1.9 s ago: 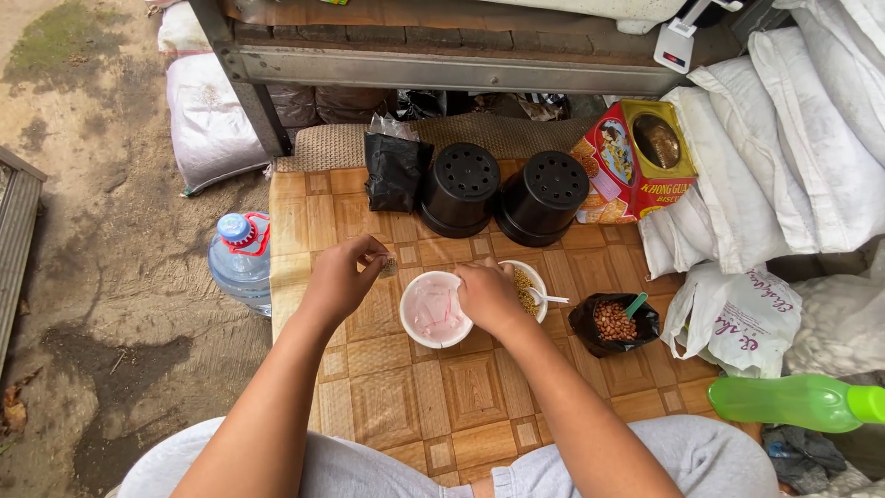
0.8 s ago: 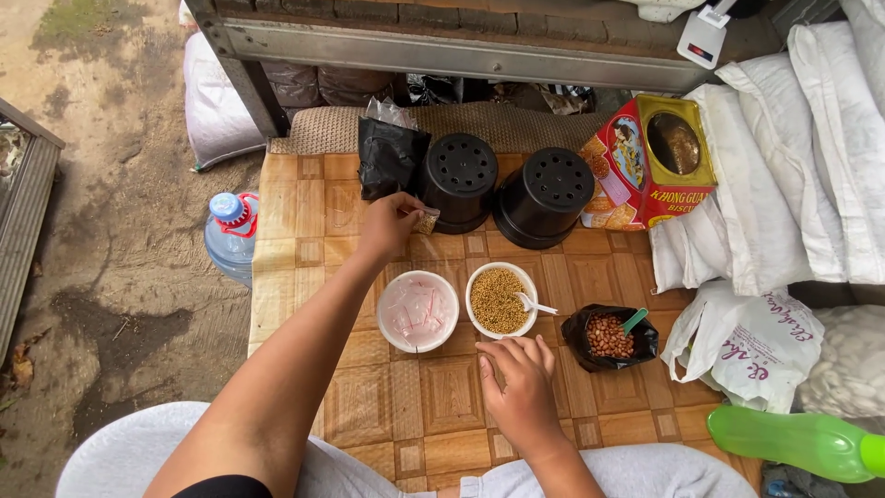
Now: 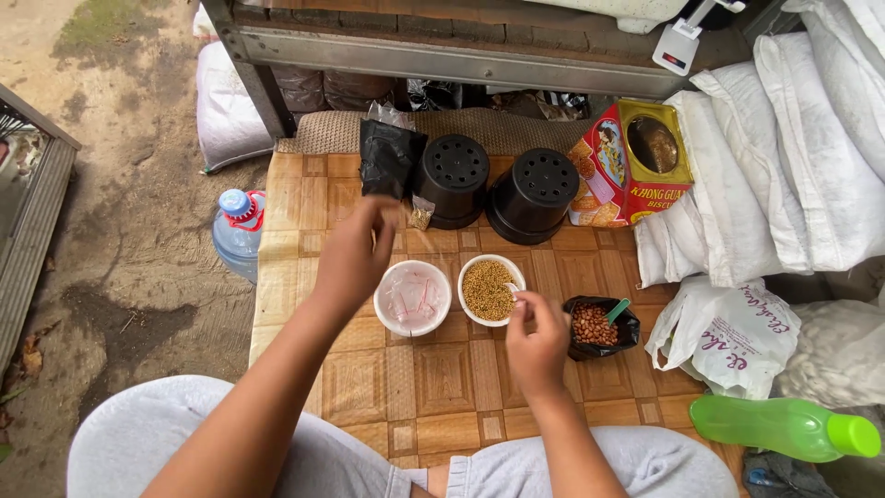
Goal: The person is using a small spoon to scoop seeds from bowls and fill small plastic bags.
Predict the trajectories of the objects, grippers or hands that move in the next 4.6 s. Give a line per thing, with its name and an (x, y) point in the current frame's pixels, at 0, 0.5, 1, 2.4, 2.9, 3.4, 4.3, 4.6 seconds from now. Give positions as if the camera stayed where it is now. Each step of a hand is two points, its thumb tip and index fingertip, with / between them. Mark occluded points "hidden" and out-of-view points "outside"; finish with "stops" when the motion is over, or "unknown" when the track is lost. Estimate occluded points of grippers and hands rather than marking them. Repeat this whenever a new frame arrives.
clear zip bag with red seal: hidden hidden hidden (458, 327) (438, 289) (418, 309) (450, 354) (455, 362)
black bag of reddish peanuts: (599, 328) (599, 328) (599, 328) (599, 328) (584, 317) (541, 340) (470, 368) (458, 366)
small green plastic spoon: (617, 311) (617, 311) (617, 311) (617, 311) (617, 311) (569, 335) (496, 366) (486, 360)
left hand: (390, 224)/(396, 210) (415, 331)/(415, 316) (419, 330)/(414, 328) (467, 330)/(468, 320) (435, 290)/(439, 282) (410, 307)/(418, 301) (452, 351)/(448, 349) (471, 361)/(460, 356)
right hand: (519, 303)/(511, 296) (565, 300)/(563, 290) (503, 309)/(495, 303) (466, 326)/(466, 320) (613, 311)/(619, 298) (574, 345)/(569, 325) (507, 361)/(507, 342) (476, 362)/(467, 341)

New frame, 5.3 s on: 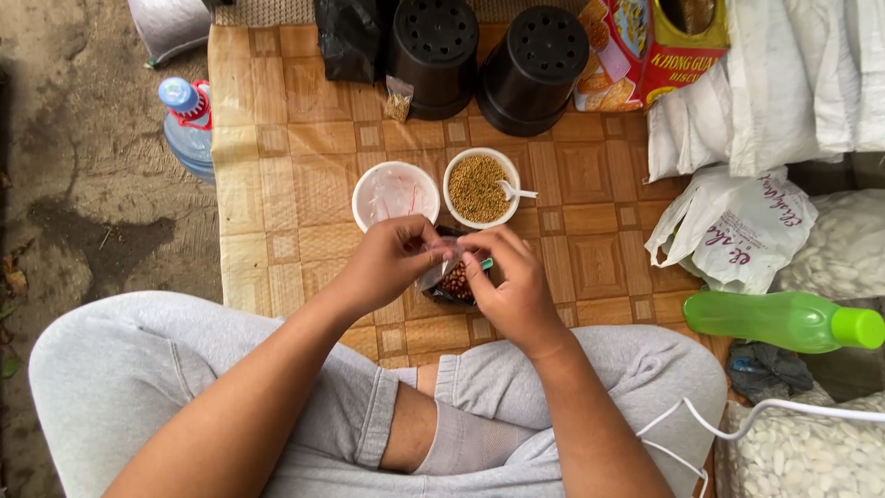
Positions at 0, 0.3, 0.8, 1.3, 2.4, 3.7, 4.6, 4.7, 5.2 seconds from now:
clear zip bag with red seal: (436, 268) (406, 237) (368, 226) (338, 204) (153, 155) (192, 256) (203, 236) (209, 247) (224, 237)
left hand: (455, 258)/(445, 258) (418, 220)/(407, 225) (385, 199)/(373, 207) (345, 187)/(329, 203) (153, 123)/(146, 153) (200, 226)/(188, 256) (209, 211)/(202, 224) (208, 224)/(203, 230) (222, 218)/(216, 225)
right hand: (465, 255)/(454, 244) (450, 332)/(440, 334) (397, 348)/(387, 340) (319, 305)/(309, 301) (334, 292)/(337, 287) (349, 322)/(336, 317) (352, 353)/(383, 372) (397, 359)/(417, 366) (489, 278)/(494, 282)

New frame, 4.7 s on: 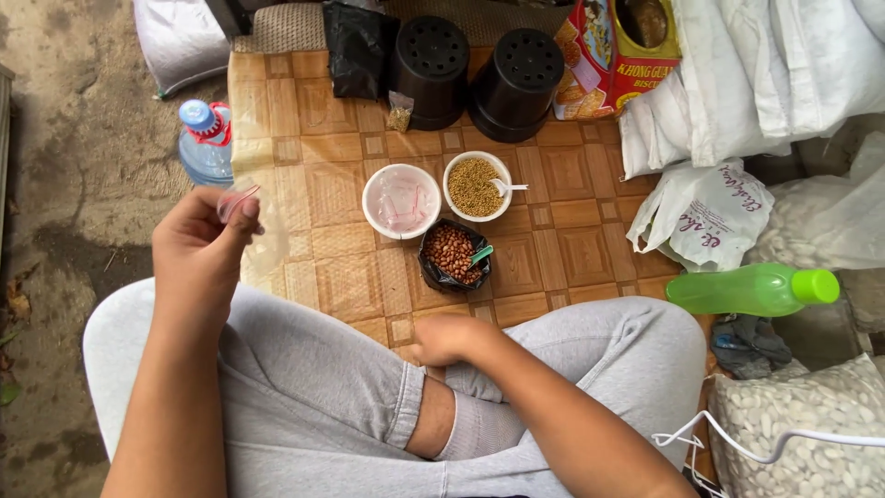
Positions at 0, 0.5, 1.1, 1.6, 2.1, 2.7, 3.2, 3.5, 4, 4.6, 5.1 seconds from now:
clear zip bag with red seal: (253, 228) (265, 220) (270, 224) (334, 236) (401, 213) (362, 175) (406, 221) (450, 240) (470, 232) (480, 225) (466, 250)
black bag of reddish peanuts: (454, 256) (456, 259) (478, 250) (479, 250) (474, 218) stops
small green plastic spoon: (480, 255) (483, 257) (502, 240) (504, 246) (499, 235) stops
left hand: (253, 207)/(248, 213) (264, 202)/(258, 210) (272, 206)/(265, 213) (347, 217)/(342, 221) (413, 200)/(410, 202) (373, 170)/(371, 175) (409, 219)/(411, 212) (449, 237)/(450, 236) (455, 252)/(449, 253) (454, 236)/(457, 245) (462, 213)/(492, 247)
right hand: (411, 345)/(429, 352) (493, 265)/(498, 269) (515, 248)/(514, 252) (512, 256)/(515, 254) (514, 237)/(514, 237) (396, 336)/(401, 361) (459, 259)/(440, 256) (471, 238)/(458, 228) (497, 225)/(491, 230) (512, 212)/(504, 223) (486, 237)/(484, 246)

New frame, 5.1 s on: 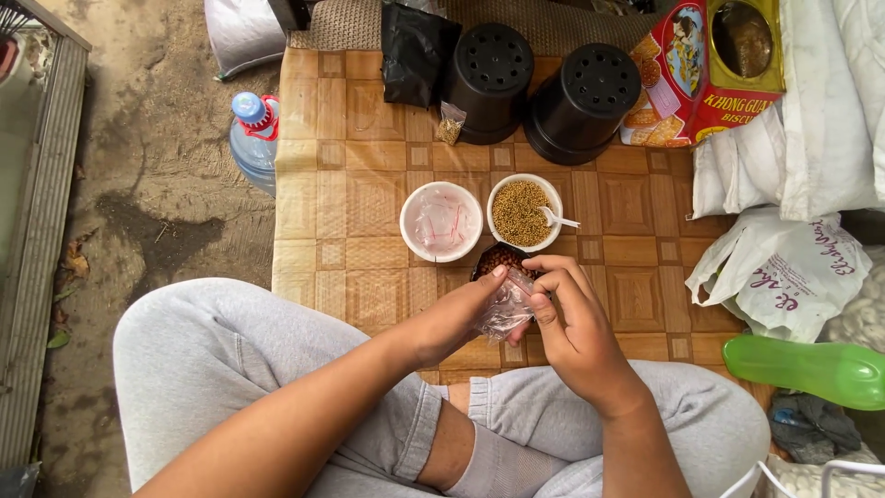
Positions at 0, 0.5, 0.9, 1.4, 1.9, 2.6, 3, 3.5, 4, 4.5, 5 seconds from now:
clear zip bag with red seal: (506, 304) (509, 309) (524, 297) (512, 315) (506, 321) (482, 294) (454, 251) (457, 256) (461, 257) (468, 262) (475, 280)
small green plastic spoon: (547, 294) (547, 294) (547, 294) (547, 294) (547, 294) (547, 294) (531, 291) (527, 275) (513, 274) (538, 261) (549, 260)
left hand: (507, 264)/(536, 300) (511, 276)/(540, 314) (527, 330)/(518, 329) (531, 290)/(534, 295) (522, 291)/(533, 311) (496, 254)/(520, 274) (440, 212)/(477, 226) (446, 215)/(476, 234) (455, 215)/(482, 247) (470, 226)/(483, 254) (490, 247)/(494, 279)
right hand: (531, 297)/(528, 305) (532, 304)/(525, 302) (543, 283)/(548, 302) (529, 296)/(528, 307) (530, 304)/(525, 320) (566, 278)/(561, 274) (541, 288)/(546, 282) (535, 271)/(522, 269) (523, 266)/(508, 268) (566, 250)/(547, 250) (569, 252)/(551, 254)

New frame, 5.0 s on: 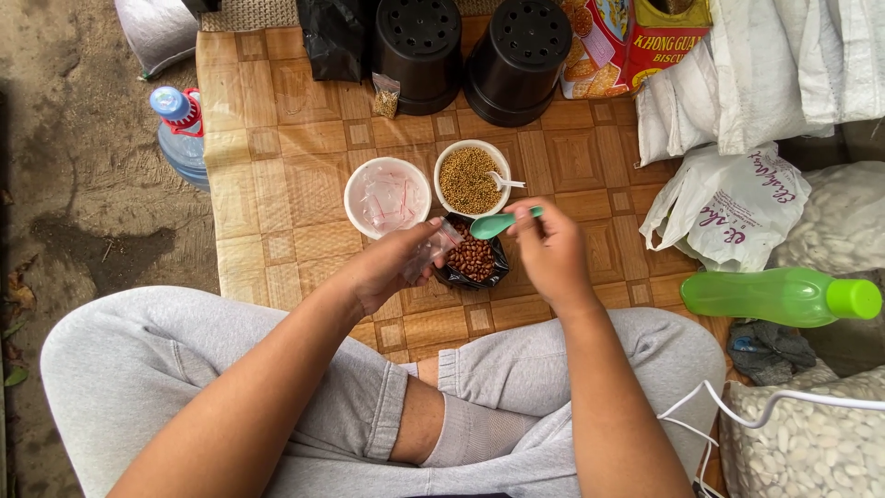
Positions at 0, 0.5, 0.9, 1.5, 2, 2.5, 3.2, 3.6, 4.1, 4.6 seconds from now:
clear zip bag with red seal: (429, 250) (421, 245) (436, 256) (467, 277) (465, 293) (446, 270) (422, 249) (434, 269) (447, 281) (430, 268)
small green plastic spoon: (501, 221) (492, 234) (504, 217) (506, 240) (487, 279) (492, 233) (480, 233) (500, 220) (470, 251) (488, 229)
left hand: (439, 215)/(449, 248) (427, 206)/(439, 235) (444, 220)/(456, 252) (464, 213)/(511, 270) (456, 235)/(492, 287) (436, 217)/(473, 263) (403, 197)/(448, 236) (425, 212)/(463, 265) (438, 220)/(478, 274) (414, 212)/(458, 262)
right hand: (519, 210)/(502, 215) (509, 224)/(493, 224) (531, 203)/(511, 202) (523, 234)/(506, 224) (498, 268)/(480, 256) (520, 219)/(497, 216) (493, 223)/(480, 224) (527, 203)/(508, 204) (487, 242)/(468, 234) (515, 220)/(494, 216)

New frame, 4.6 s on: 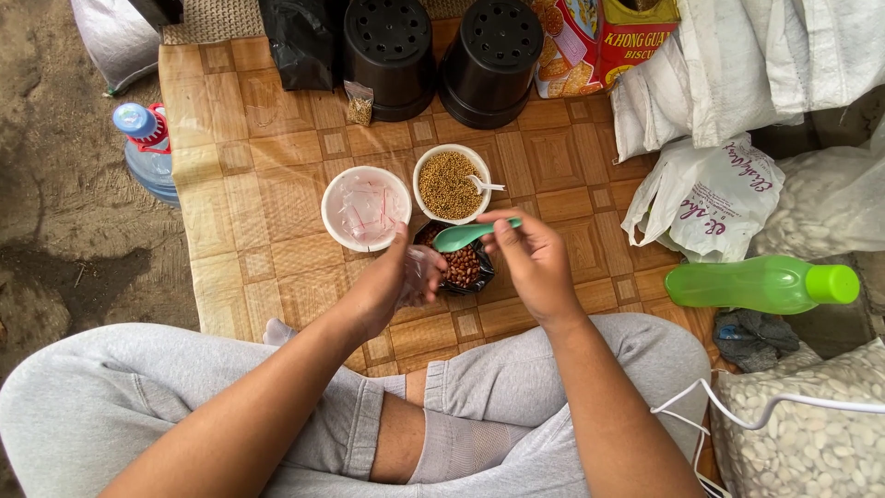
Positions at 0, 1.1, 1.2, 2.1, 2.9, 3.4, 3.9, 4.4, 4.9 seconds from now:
clear zip bag with red seal: (415, 275) (408, 266) (408, 266) (429, 284) (454, 261) (466, 278) (427, 249) stops
small green plastic spoon: (470, 234) (471, 232) (472, 232) (450, 255) (475, 246) (468, 272) (488, 228) (469, 251) (486, 230)
left hand: (396, 220)/(444, 267) (382, 214)/(430, 255) (384, 214)/(430, 256) (416, 223)/(458, 280) (450, 283)/(451, 284) (461, 257)/(471, 269) (405, 210)/(450, 243) (394, 205)/(449, 232) (401, 211)/(450, 234)
right hand: (496, 224)/(475, 220) (490, 220)/(475, 218) (493, 219)/(477, 216) (468, 243)/(448, 229) (497, 228)/(477, 224) (491, 242)/(471, 245) (514, 215)/(496, 214) (484, 245)/(470, 241) (509, 216)/(493, 214)

